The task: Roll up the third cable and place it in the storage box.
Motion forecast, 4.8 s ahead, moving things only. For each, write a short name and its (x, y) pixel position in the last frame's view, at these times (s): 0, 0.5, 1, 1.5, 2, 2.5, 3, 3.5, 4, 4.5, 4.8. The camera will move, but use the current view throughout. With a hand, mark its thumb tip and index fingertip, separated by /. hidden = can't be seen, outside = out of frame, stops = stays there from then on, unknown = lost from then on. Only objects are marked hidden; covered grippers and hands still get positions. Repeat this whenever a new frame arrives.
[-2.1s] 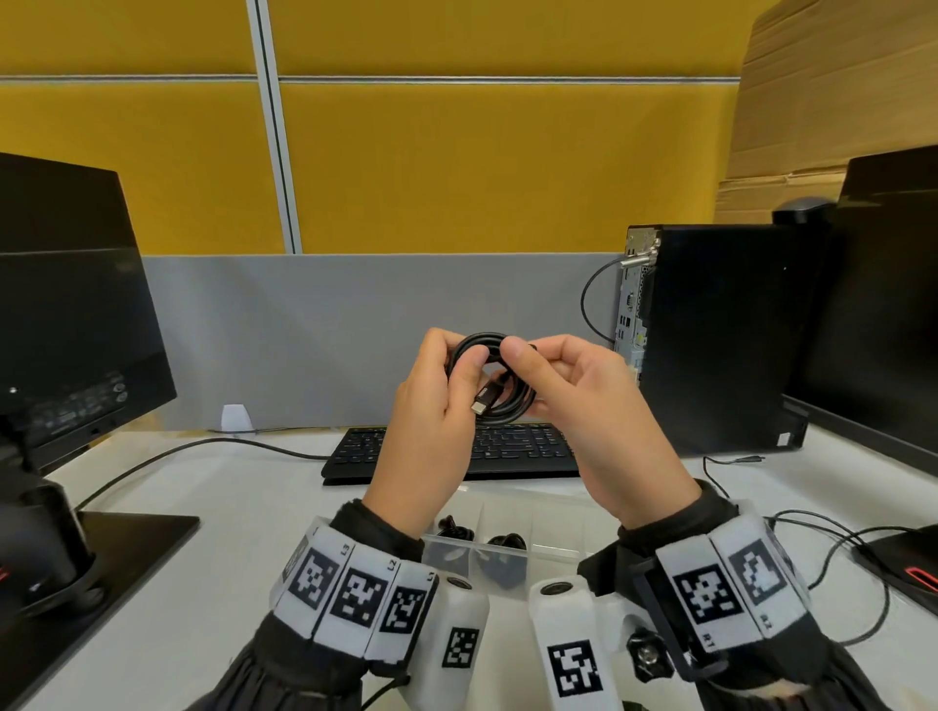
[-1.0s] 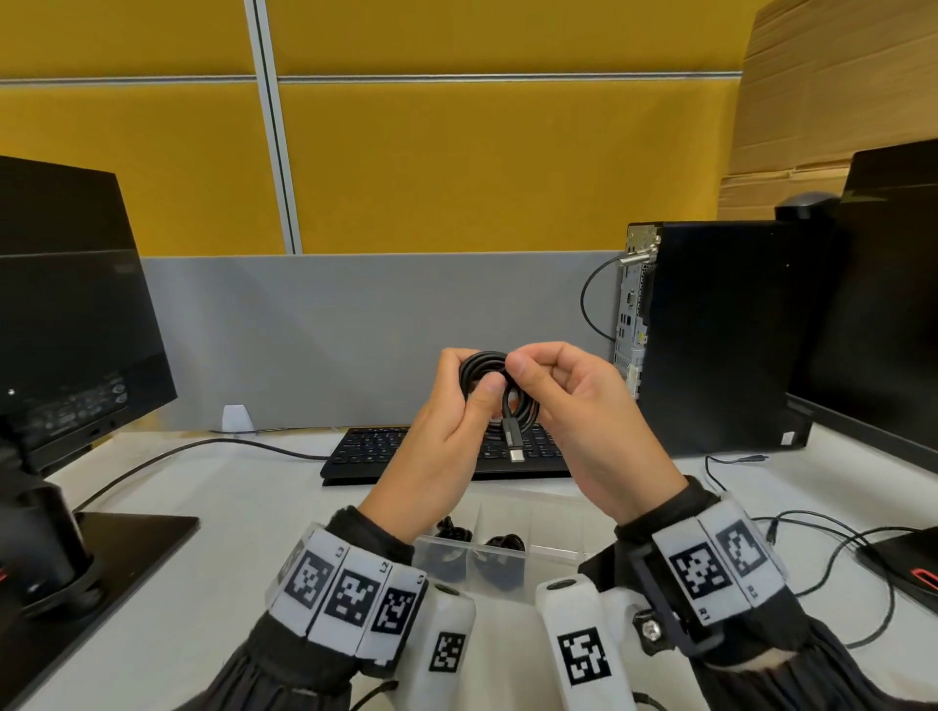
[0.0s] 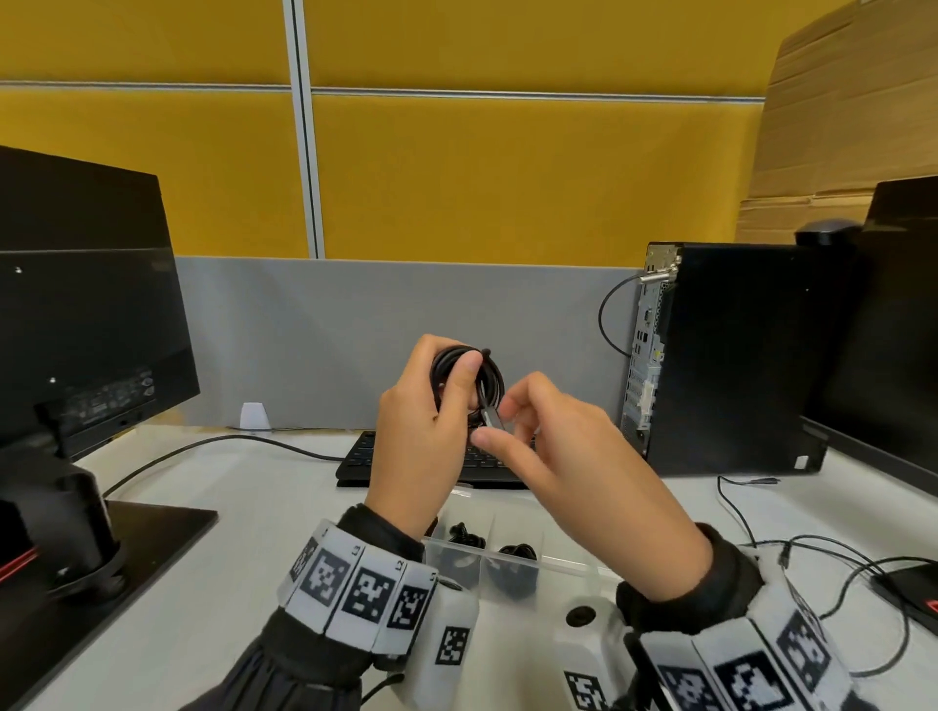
black USB cable: (469, 386) (500, 396) (480, 406) (470, 404) (494, 408) (511, 428) (493, 431) (526, 423) (512, 415) (545, 457) (543, 476)
left hand: (477, 349)/(482, 366) (512, 382)/(514, 382) (490, 375)/(507, 390) (480, 369)/(497, 381) (494, 364)/(516, 370) (517, 379)/(533, 396) (494, 376)/(516, 391) (499, 385)/(524, 393) (515, 401)/(532, 420) (567, 454)/(558, 412) (565, 482)/(546, 408)
right hand: (465, 427)/(496, 414) (500, 405)/(532, 412) (481, 414)/(501, 426) (480, 419)/(502, 452) (513, 416)/(528, 443) (552, 405)/(561, 412) (522, 432)/(523, 449) (541, 412)/(535, 419) (515, 444)/(527, 445) (541, 425)/(532, 415) (526, 441)/(517, 440)

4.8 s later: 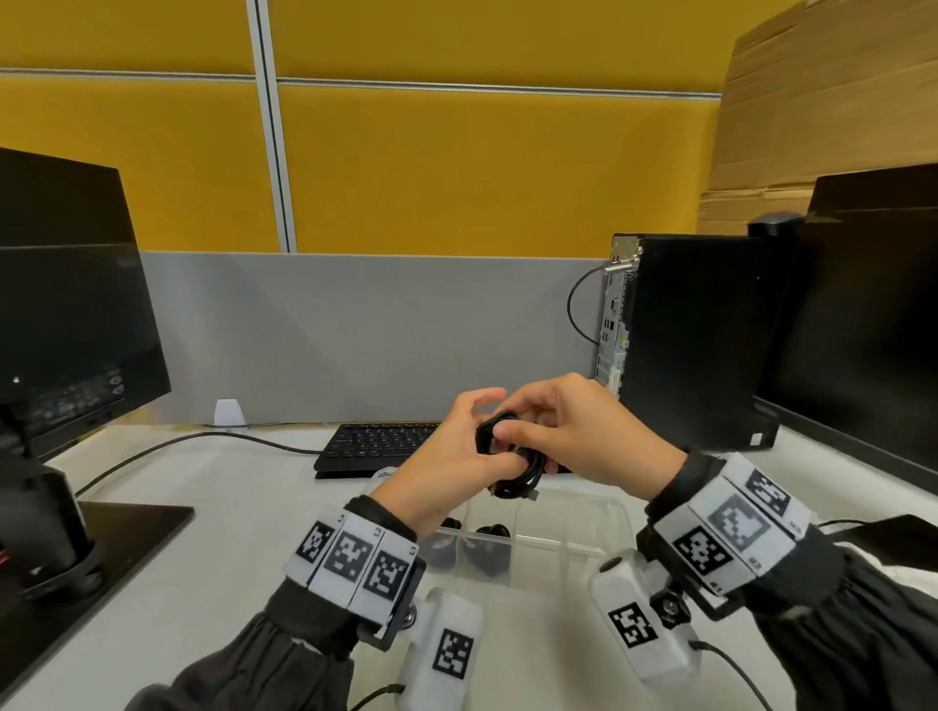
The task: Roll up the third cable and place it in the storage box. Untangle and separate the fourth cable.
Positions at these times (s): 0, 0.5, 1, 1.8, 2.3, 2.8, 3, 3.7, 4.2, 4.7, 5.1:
black USB cable: (511, 457) (510, 456) (550, 492) (544, 546) (540, 560) (544, 558) (545, 556) (535, 549) stops
black USB cable: (835, 522) (835, 522) (835, 522) (835, 522) (769, 550) (736, 565) (735, 559) (781, 341) hidden (553, 265) (508, 321)
left hand: (531, 462)/(514, 394) (534, 478)/(538, 428) (528, 519)/(530, 469) (525, 545)/(523, 543) (535, 547)/(528, 555) (532, 544)/(533, 545) (531, 545)/(530, 548) (487, 366)/(438, 412) (499, 361)/(480, 396) (427, 307)/(423, 345) (517, 335)/(509, 365)
right hand: (494, 424)/(486, 424) (498, 432)/(488, 432) (546, 466)/(543, 472) (534, 520)/(538, 525) (544, 535)/(539, 538) (707, 573)/(711, 554) (713, 560)/(715, 558) (847, 269)/(819, 279) (580, 373)/(589, 302) (705, 316)/(691, 320) (551, 324)/(551, 361)

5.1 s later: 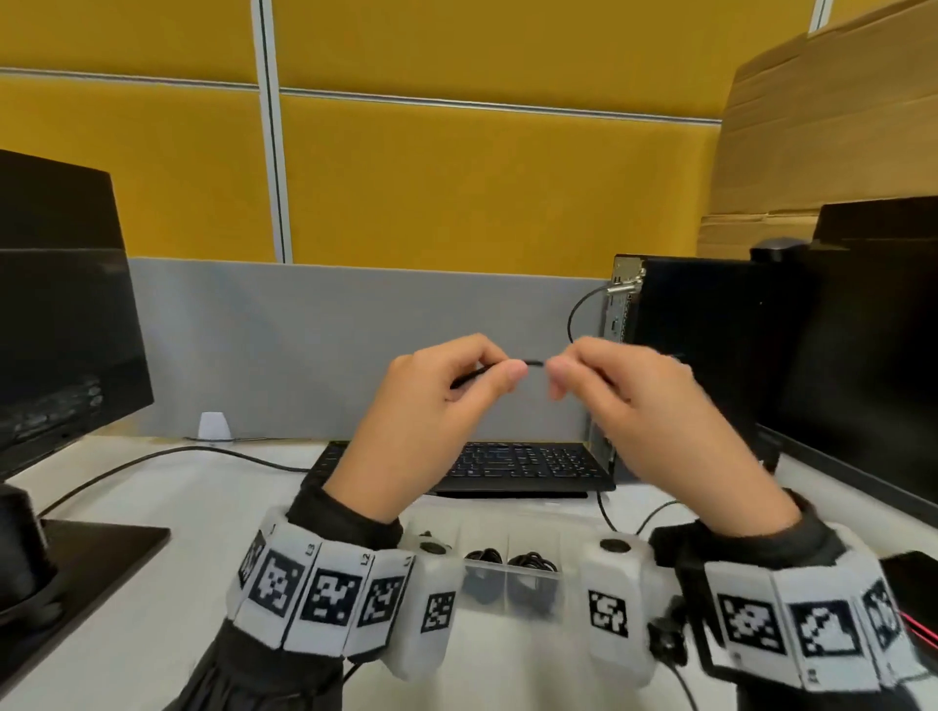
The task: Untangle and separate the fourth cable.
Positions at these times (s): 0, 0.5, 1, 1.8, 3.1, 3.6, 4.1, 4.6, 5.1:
black USB cable: (533, 362) (549, 353) (457, 383) (503, 406) (526, 404) (537, 413) (522, 409) (501, 376) (466, 361)
left hand: (523, 360)/(514, 392) (536, 342)/(539, 389) (442, 305)/(472, 282) (517, 359)/(522, 441) (529, 349)/(544, 423) (550, 377)/(557, 443) (538, 359)/(549, 410) (500, 323)/(538, 359) (442, 360)/(426, 407)
right hand: (560, 349)/(558, 389) (560, 364)/(529, 402) (476, 444)/(452, 473) (542, 357)/(534, 380) (543, 370)/(526, 373) (579, 339)/(565, 343) (545, 393)/(538, 412) (499, 473)/(484, 490) (673, 376)/(666, 412)

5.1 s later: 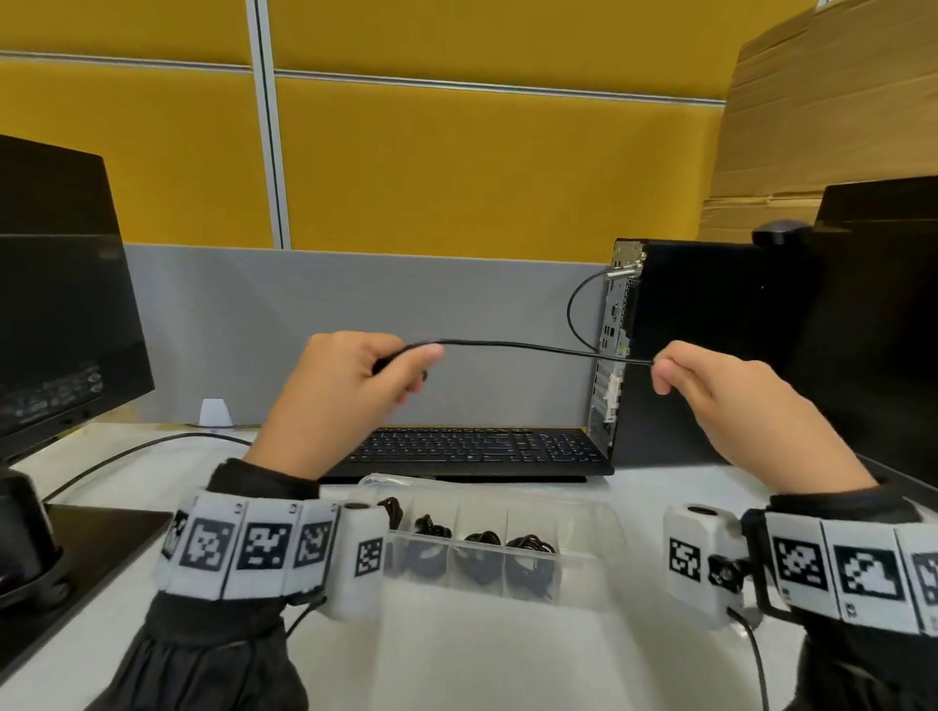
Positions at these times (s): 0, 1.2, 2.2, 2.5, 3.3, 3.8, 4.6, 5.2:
black USB cable: (462, 343) (456, 334) (464, 364) (498, 385) (514, 395) (464, 351) (515, 397) (505, 375)
left hand: (437, 343)/(422, 390) (456, 300)/(489, 322) (445, 299)/(509, 367) (490, 330)/(534, 396) (529, 358)/(554, 406) (491, 327)/(499, 391) (530, 369)/(512, 406) (493, 327)/(504, 381)
right hand: (669, 358)/(663, 394) (498, 432)/(485, 460) (494, 380)/(503, 401) (540, 342)/(529, 363) (546, 337)/(533, 346) (483, 428)/(486, 464) (530, 357)/(528, 396) (543, 348)/(514, 345)

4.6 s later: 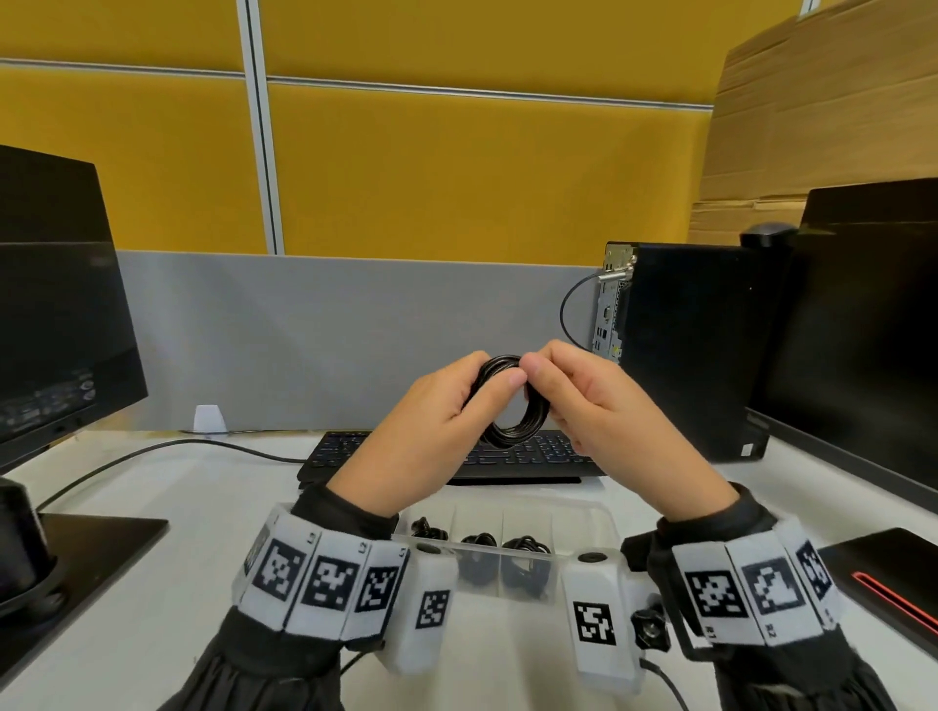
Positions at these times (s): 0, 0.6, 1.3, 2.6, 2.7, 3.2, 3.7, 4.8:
black USB cable: (509, 400) (499, 378) (498, 383) (486, 401) (502, 399) (514, 394) (516, 396) (520, 403)
left hand: (523, 372)/(506, 409) (486, 331)/(498, 384) (493, 364)/(498, 396) (491, 370)/(482, 400) (506, 368)/(493, 405) (509, 360)/(509, 385) (512, 359)/(508, 397) (540, 402)/(535, 394)
right hand: (524, 360)/(522, 399) (536, 351)/(507, 348) (472, 397)/(479, 349) (529, 365)/(526, 383) (564, 341)/(557, 349) (536, 356)/(502, 360) (522, 347)/(514, 359) (531, 358)/(515, 372)

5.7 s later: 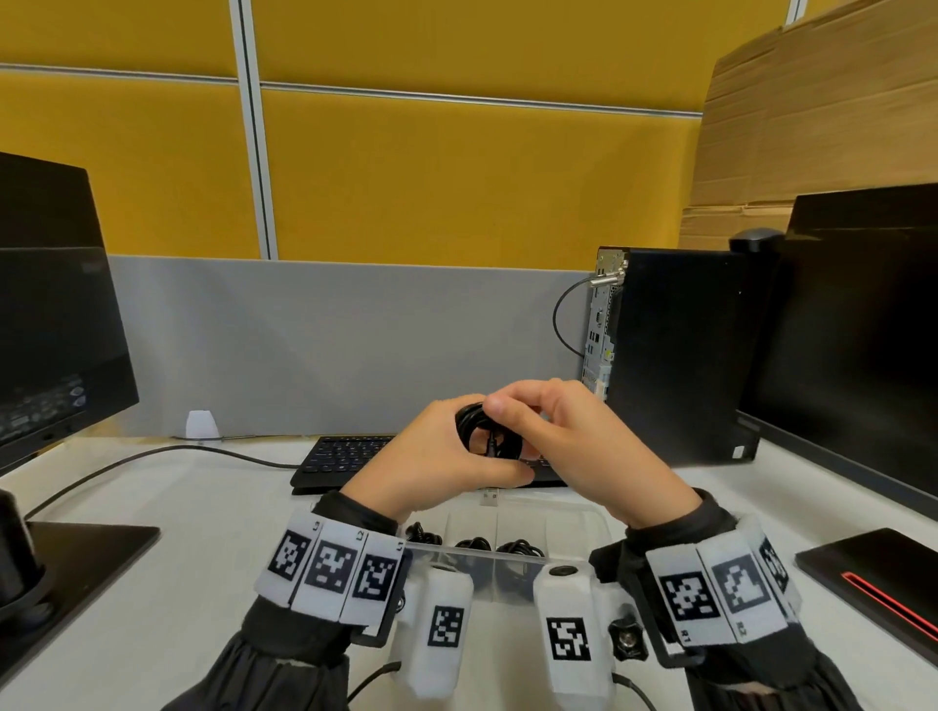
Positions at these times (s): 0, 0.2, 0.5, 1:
black USB cable: (490, 431) (500, 421) (512, 424) (584, 523)
left hand: (529, 469)/(530, 423) (549, 441)/(555, 404) (556, 439)/(555, 416) (540, 507)/(519, 479)
right hand: (483, 398)/(468, 420) (501, 383)/(479, 407) (515, 403)/(498, 416) (569, 503)/(577, 506)

